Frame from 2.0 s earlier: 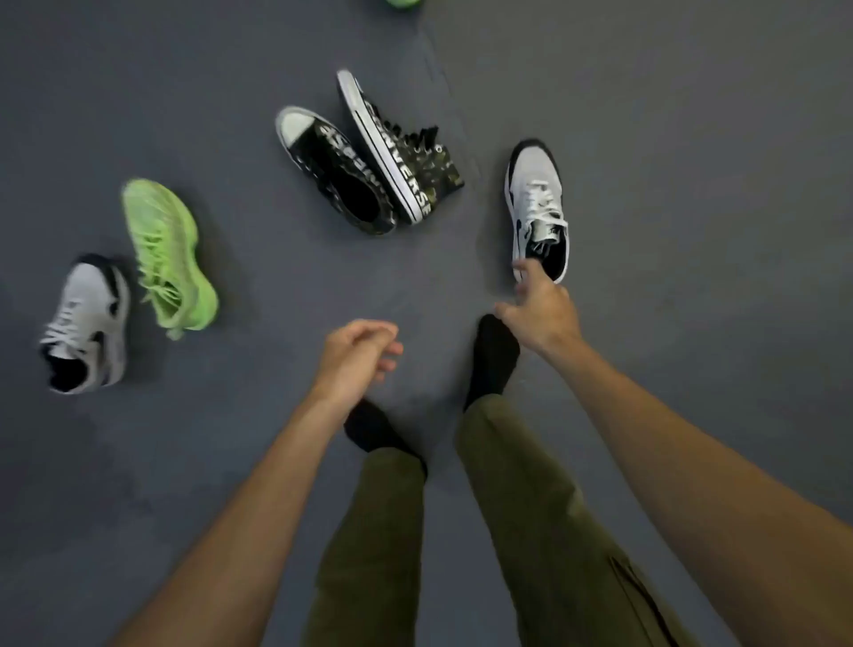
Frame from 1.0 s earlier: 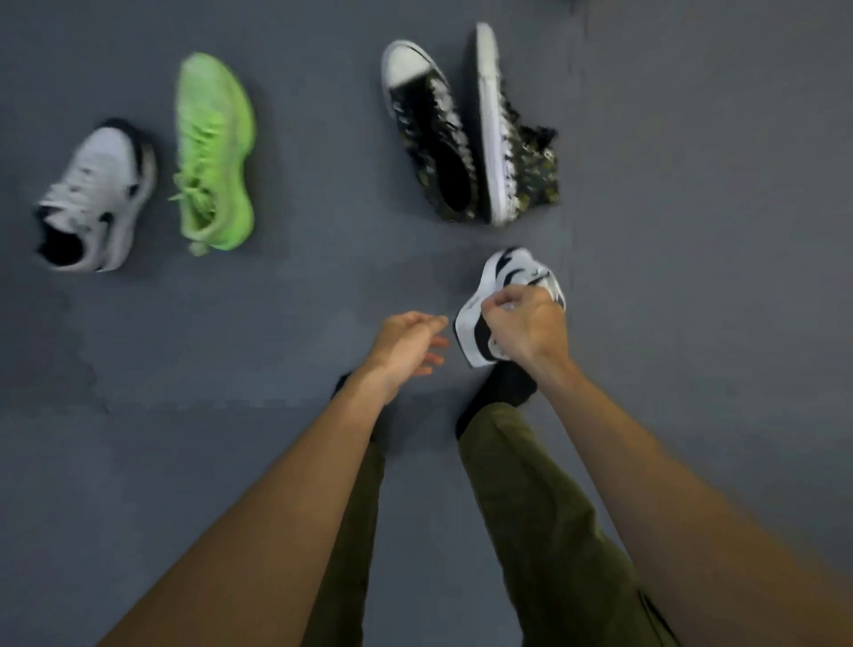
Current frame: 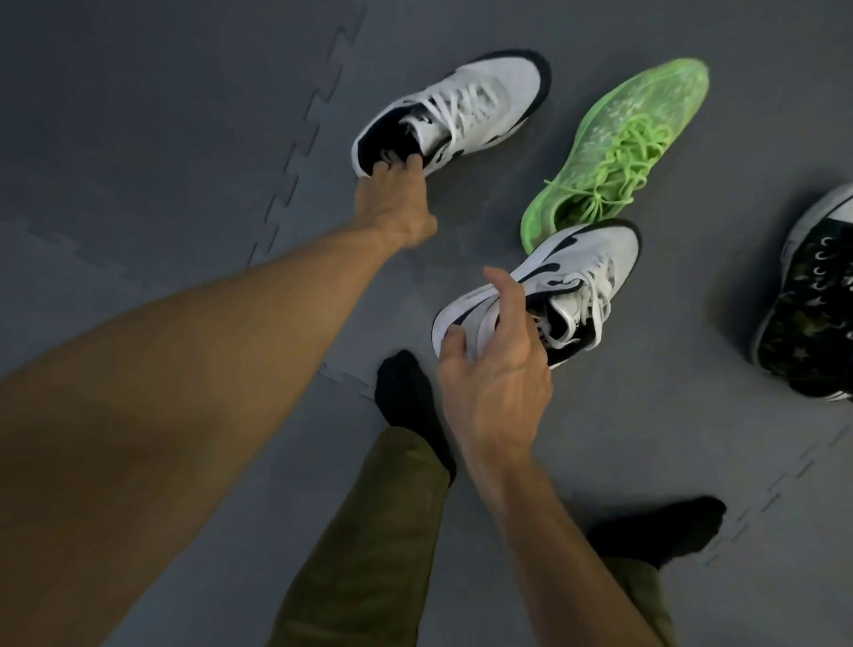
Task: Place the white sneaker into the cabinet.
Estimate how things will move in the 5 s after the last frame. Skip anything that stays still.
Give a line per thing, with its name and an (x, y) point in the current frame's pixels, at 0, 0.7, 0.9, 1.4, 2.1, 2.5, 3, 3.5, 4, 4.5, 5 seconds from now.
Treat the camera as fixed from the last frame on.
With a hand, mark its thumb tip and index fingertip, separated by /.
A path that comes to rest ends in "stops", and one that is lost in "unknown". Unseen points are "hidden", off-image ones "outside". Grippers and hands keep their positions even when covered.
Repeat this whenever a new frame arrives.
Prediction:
white and black sneaker: (549, 291) (494, 287) (436, 364) hidden hidden hidden hidden hidden hidden outside outside
white and black sneaker: (450, 113) (392, 323) (313, 386) hidden hidden hidden hidden hidden hidden outside outside
left hand: (418, 221)/(409, 174) (409, 386)/(407, 318) (356, 494)/(327, 407) unknown
right hand: (454, 329)/(500, 268) (412, 384)/(402, 279) (340, 504)/(338, 399) unknown

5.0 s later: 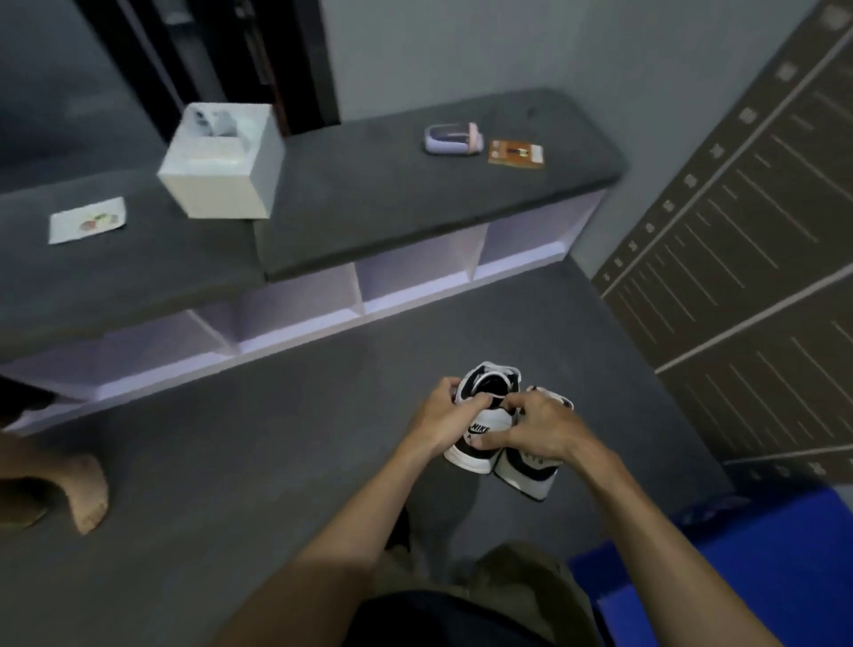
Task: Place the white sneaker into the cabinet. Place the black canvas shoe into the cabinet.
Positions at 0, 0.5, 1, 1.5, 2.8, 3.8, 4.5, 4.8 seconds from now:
white and black sneaker: (533, 456) (623, 295) (636, 218) (593, 236) (571, 205) hidden hidden hidden
white and black sneaker: (482, 414) (590, 266) (609, 207) (576, 233) (559, 211) hidden hidden hidden
left hand: (489, 397)/(473, 387) (583, 270)/(568, 272) (605, 218)/(576, 231) (573, 242)/(558, 251) (561, 246)/(557, 248) (392, 288)/(394, 297) (116, 559)/(114, 565) outside
right hand: (468, 437)/(488, 410) (580, 278)/(593, 285) (606, 231)/(600, 230) (578, 255)/(575, 251) (570, 247)/(564, 232) (400, 266)/(375, 264) (79, 529)/(45, 550) outside

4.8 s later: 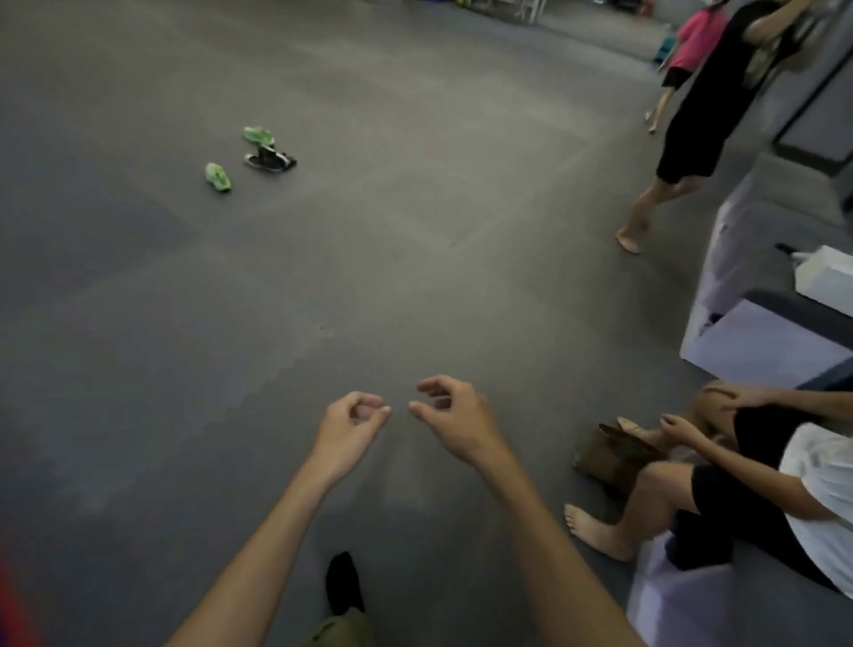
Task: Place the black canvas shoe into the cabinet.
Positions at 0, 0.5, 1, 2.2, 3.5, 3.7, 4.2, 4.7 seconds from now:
black canvas high-top shoe: (276, 157) (276, 157) (276, 157) (276, 157) (276, 157) (277, 158) (265, 138) (243, 136)
left hand: (387, 412)/(383, 410) (376, 235)/(370, 233) (331, 150)/(332, 155) (269, 65)/(269, 64) (275, 151)/(272, 153) (274, 152)/(273, 153) (268, 131)/(271, 138) (251, 132)/(252, 134)
right hand: (411, 404)/(420, 389) (394, 254)/(399, 250) (349, 147)/(349, 145) (283, 67)/(284, 69) (285, 151)/(287, 149) (285, 155)/(287, 153) (267, 135)/(263, 131) (251, 134)/(244, 128)

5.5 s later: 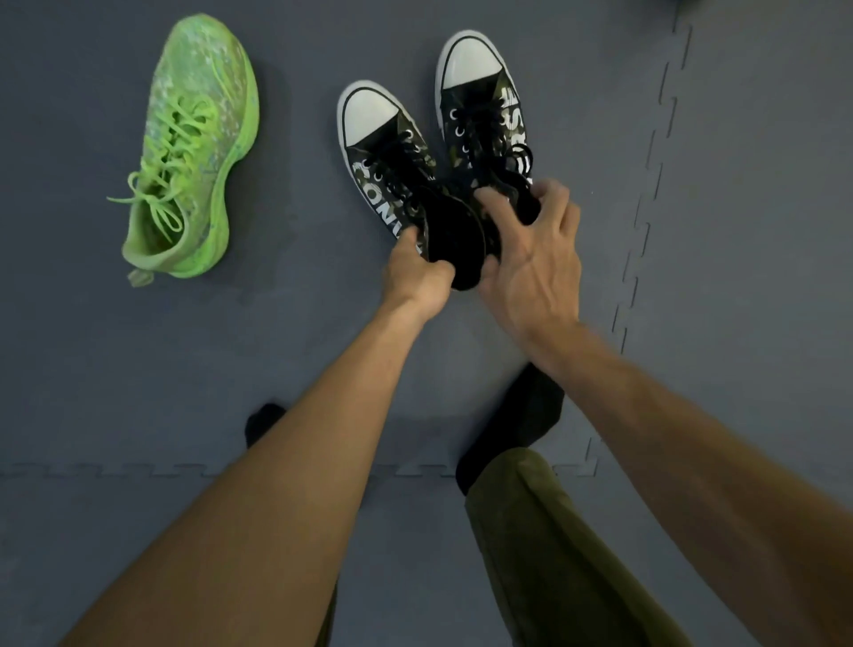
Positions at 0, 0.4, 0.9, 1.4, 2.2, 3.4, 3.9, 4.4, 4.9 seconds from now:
black canvas high-top shoe: (403, 180) (398, 183) (356, 194) outside hidden hidden hidden outside outside
black canvas high-top shoe: (485, 133) (489, 145) (470, 184) outside hidden hidden hidden outside outside
left hand: (444, 274)/(440, 238) (443, 277)/(431, 242) (399, 225)/(408, 245) unknown
right hand: (508, 259)/(493, 200) (483, 298)/(467, 256) (432, 277)/(432, 254) unknown

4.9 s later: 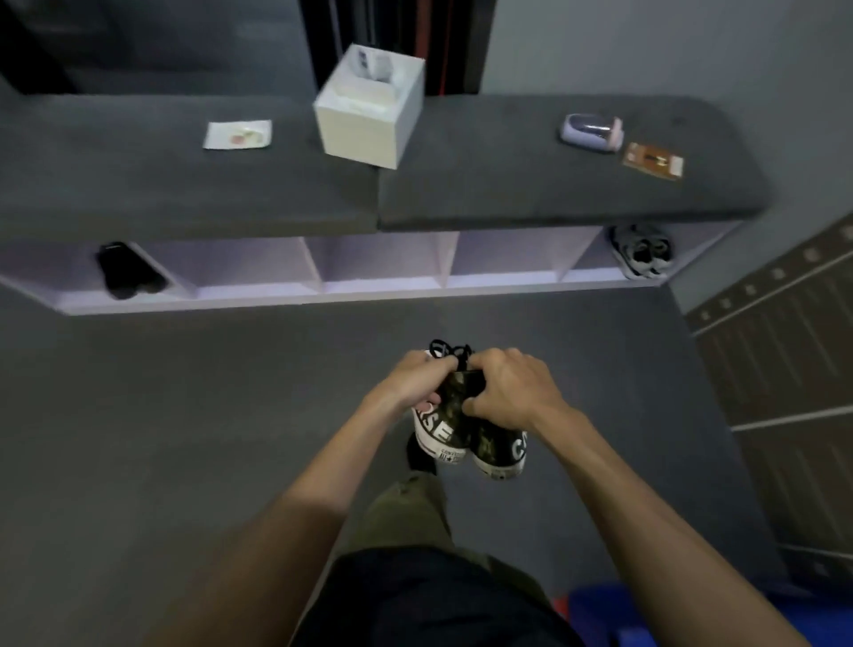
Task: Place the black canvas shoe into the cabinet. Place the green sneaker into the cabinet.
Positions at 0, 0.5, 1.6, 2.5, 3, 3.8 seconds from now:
black canvas high-top shoe: (444, 411) (560, 278) (532, 258) (570, 192) hidden hidden
black canvas high-top shoe: (498, 440) (596, 307) (540, 259) (584, 188) hidden hidden
left hand: (454, 361)/(453, 379) (560, 265)/(558, 274) (535, 268)/(525, 272) (527, 225)/(531, 237) (461, 297)/(460, 298) outside
right hand: (465, 408)/(468, 387) (579, 287)/(583, 276) (542, 255)/(539, 259) (552, 230)/(543, 225) (469, 288)/(446, 281) outside

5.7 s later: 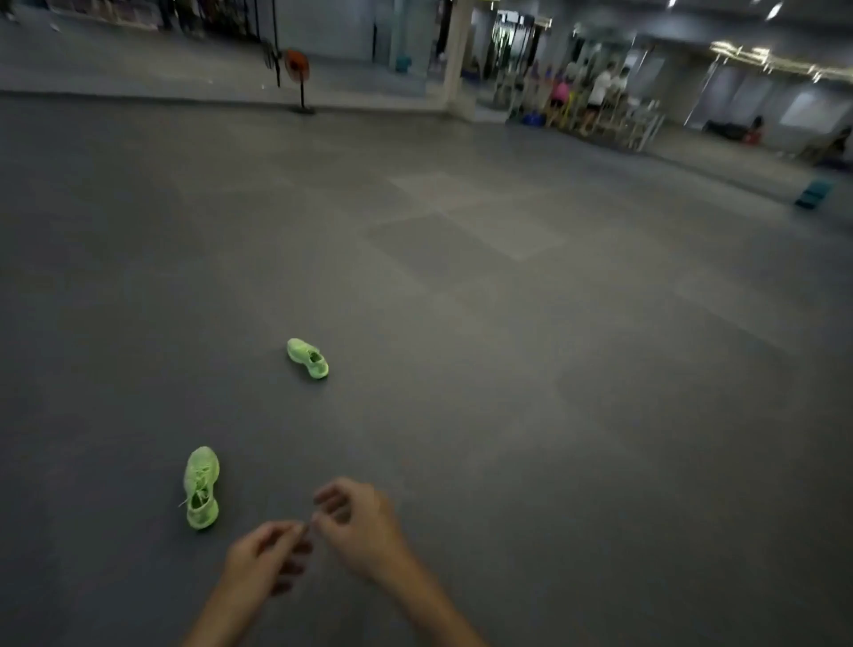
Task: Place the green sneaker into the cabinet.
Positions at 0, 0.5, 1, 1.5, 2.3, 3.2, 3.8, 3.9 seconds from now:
neon green sneaker: (201, 487) (201, 487) (201, 487) (201, 487) (206, 468) (273, 382) (276, 394) (274, 399)
neon green sneaker: (308, 358) (308, 358) (308, 358) (308, 358) (308, 358) (305, 358) (300, 380) (299, 385)
left hand: (293, 503)/(301, 507) (280, 303)/(285, 307) (205, 291)/(209, 297) (214, 392)/(216, 393) (224, 455)/(222, 464) (292, 380)/(295, 381) (286, 393)/(278, 401) (281, 385)/(277, 400)
right hand: (317, 495)/(317, 485) (289, 306)/(290, 303) (247, 286)/(245, 284) (237, 364)/(237, 363) (260, 416)/(259, 414) (309, 378)/(290, 369) (298, 398)/(292, 396) (293, 394)/(288, 393)

